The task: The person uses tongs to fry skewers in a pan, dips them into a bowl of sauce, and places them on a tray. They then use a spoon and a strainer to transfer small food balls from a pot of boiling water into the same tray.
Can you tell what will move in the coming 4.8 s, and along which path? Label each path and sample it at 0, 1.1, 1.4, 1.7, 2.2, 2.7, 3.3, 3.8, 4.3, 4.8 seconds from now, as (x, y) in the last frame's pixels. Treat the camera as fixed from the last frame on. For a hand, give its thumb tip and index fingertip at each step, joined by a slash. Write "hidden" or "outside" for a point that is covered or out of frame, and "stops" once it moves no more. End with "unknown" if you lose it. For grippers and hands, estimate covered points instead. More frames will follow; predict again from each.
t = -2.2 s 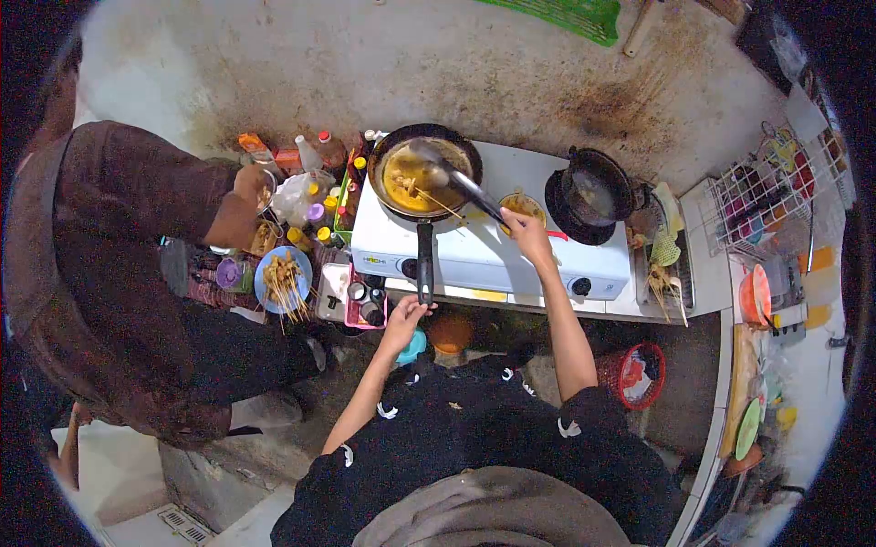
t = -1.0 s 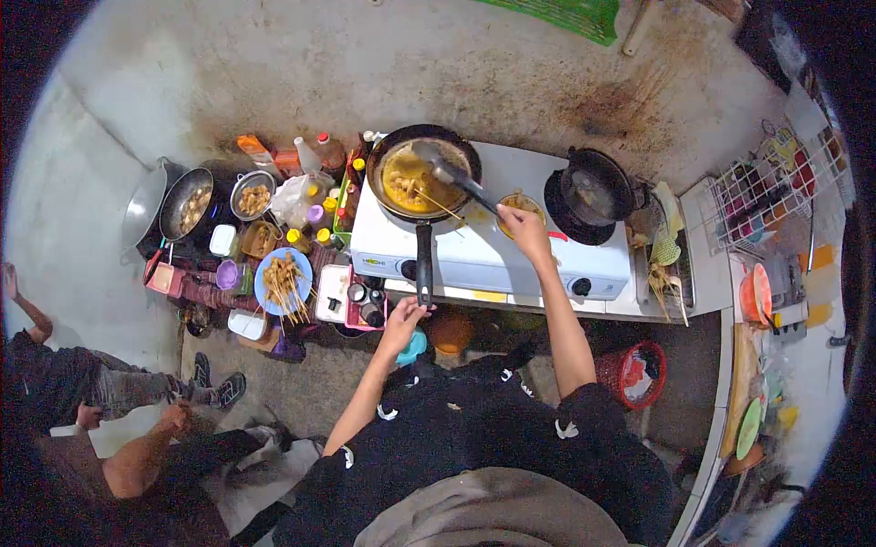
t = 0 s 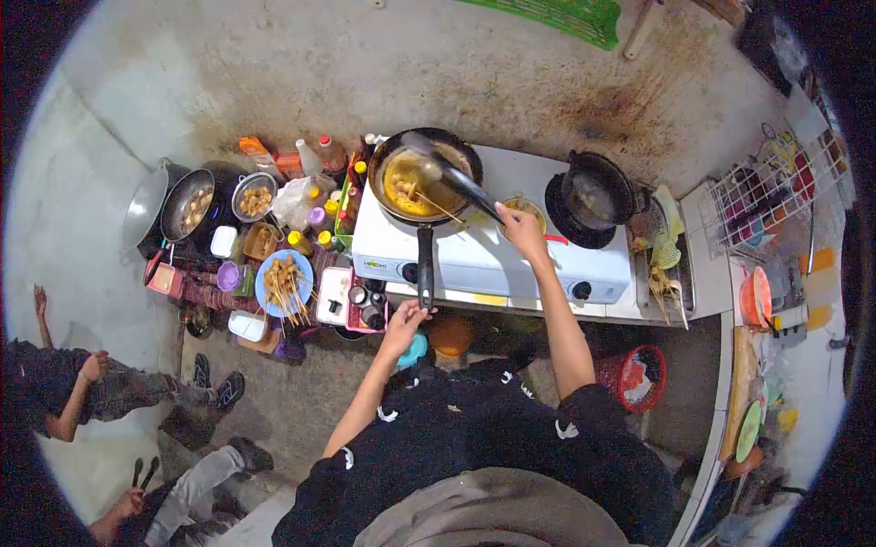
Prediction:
black tongs: (456, 176) (445, 170) (448, 174) (447, 176) (450, 175) (445, 167) (438, 173) (452, 176) (462, 177) (462, 178)
right hand: (497, 208)/(500, 219) (482, 195)/(487, 200) (488, 195)/(492, 202) (487, 195)/(492, 201) (491, 192)/(497, 202) (485, 189)/(491, 195) (481, 192)/(489, 198) (491, 198)/(498, 202) (503, 206)/(504, 222) (500, 209)/(502, 217)

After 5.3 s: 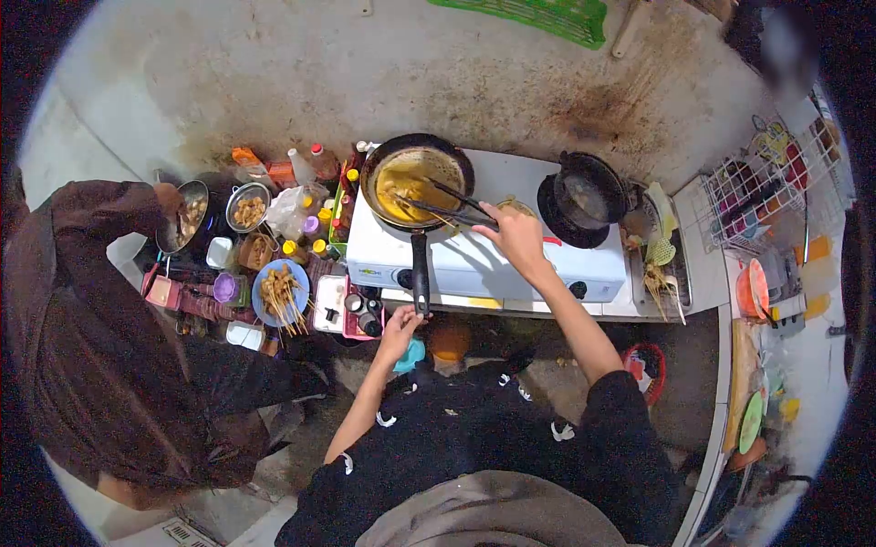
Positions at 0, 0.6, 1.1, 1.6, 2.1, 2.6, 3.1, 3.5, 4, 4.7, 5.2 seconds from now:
black tongs: (449, 206) (445, 198) (442, 194) (442, 202) (465, 186) (459, 179) (453, 181) (445, 187) (450, 186) stops
right hand: (478, 230)/(487, 206) (483, 208)/(488, 213) (478, 220)/(485, 194) (472, 222)/(478, 199) (499, 205)/(510, 199) (497, 208)/(500, 214) (493, 210)/(495, 216) stops

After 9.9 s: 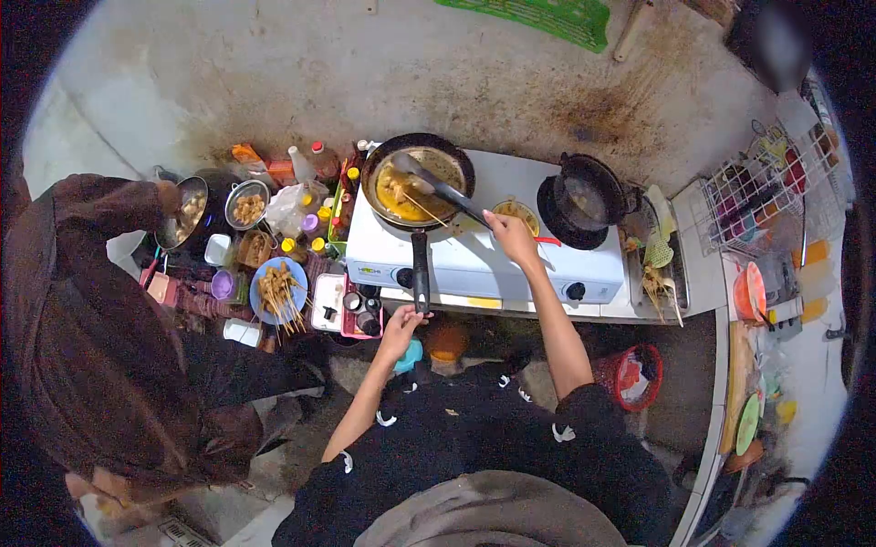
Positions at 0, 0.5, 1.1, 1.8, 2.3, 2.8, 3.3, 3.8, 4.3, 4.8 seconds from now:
black tongs: (443, 189) (447, 191) (444, 187) (444, 190) (444, 189) (441, 186) (428, 185) (427, 170) (462, 166) (448, 171)
bamboo skewer with battered food: (413, 200) (413, 200) (413, 200) (413, 200) (413, 200) (413, 200) (405, 200) (399, 189) (416, 195) (402, 175)
right hand: (488, 213)/(492, 221) (491, 214)/(494, 225) (490, 213)/(493, 223) (489, 212)/(494, 227) (487, 212)/(491, 221) (484, 210)/(490, 217) (456, 196)/(475, 181) (467, 174)/(465, 148) (500, 170)/(500, 141) (484, 172)/(489, 148)

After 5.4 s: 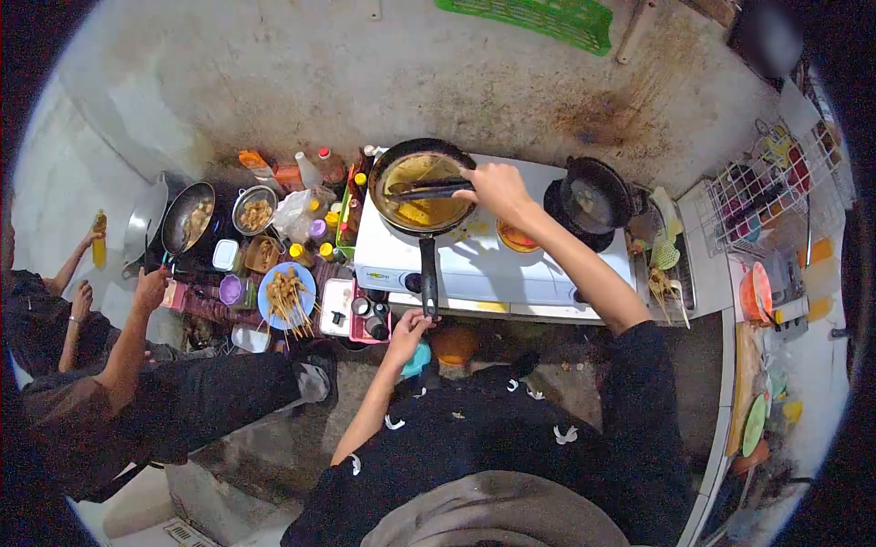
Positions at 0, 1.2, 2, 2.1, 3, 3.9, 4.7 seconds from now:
black tongs: (430, 190) (471, 177) (472, 184) (471, 192) (461, 186) (465, 194) (463, 196)
right hand: (458, 197)/(475, 182) (510, 198)/(523, 207) (510, 217)/(512, 225) (507, 219)/(512, 224) (505, 216)/(508, 228) (507, 216)/(515, 229) (508, 217)/(514, 234)

